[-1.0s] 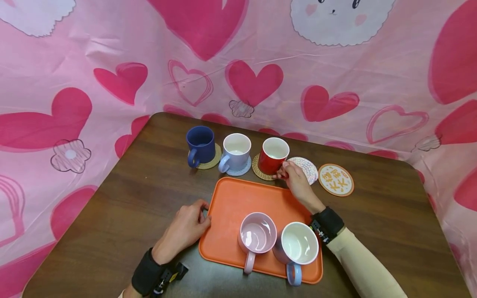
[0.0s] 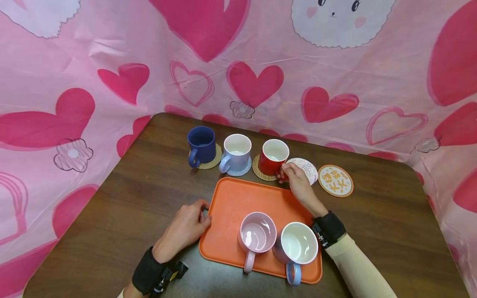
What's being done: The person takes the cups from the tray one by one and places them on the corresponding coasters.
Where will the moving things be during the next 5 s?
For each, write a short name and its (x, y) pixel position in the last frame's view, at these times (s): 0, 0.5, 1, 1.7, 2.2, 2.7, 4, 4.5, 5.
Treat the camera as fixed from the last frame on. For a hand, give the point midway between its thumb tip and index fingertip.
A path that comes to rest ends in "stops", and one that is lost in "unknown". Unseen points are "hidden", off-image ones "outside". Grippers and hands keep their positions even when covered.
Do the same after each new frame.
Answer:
lavender and blue gradient mug: (295, 246) (295, 246) (295, 246) (295, 246) (295, 246) (295, 245) (302, 221) (318, 190) (320, 163)
right hand: (280, 169) (308, 166) (314, 233) (297, 281) (285, 271) (290, 275) (314, 254) (331, 225) (330, 189)

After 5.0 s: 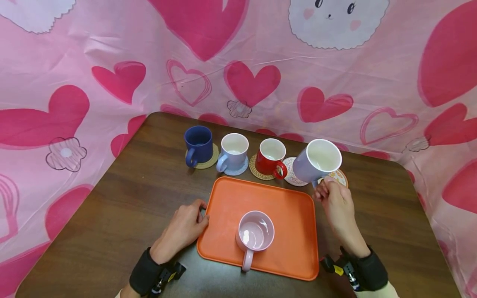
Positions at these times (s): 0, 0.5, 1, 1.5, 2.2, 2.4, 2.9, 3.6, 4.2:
lavender and blue gradient mug: (317, 161) (308, 159) (304, 161) stops
pink mug: (255, 233) (255, 233) (255, 233) (255, 233) (255, 233) (255, 233) (255, 233) (255, 232) (264, 211)
right hand: (326, 187) (315, 178) (308, 177) (306, 176) (299, 192) (283, 218) (257, 268) (239, 268) (272, 232)

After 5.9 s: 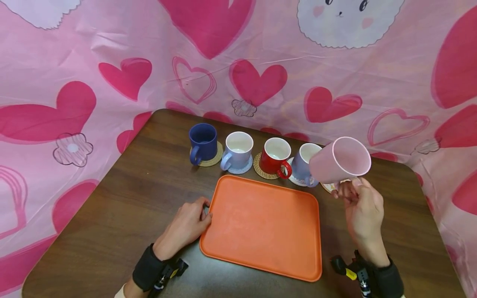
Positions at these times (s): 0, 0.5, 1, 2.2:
pink mug: (340, 161) (355, 152) (349, 166) hidden
right hand: (356, 189) (361, 174) (355, 181) unknown

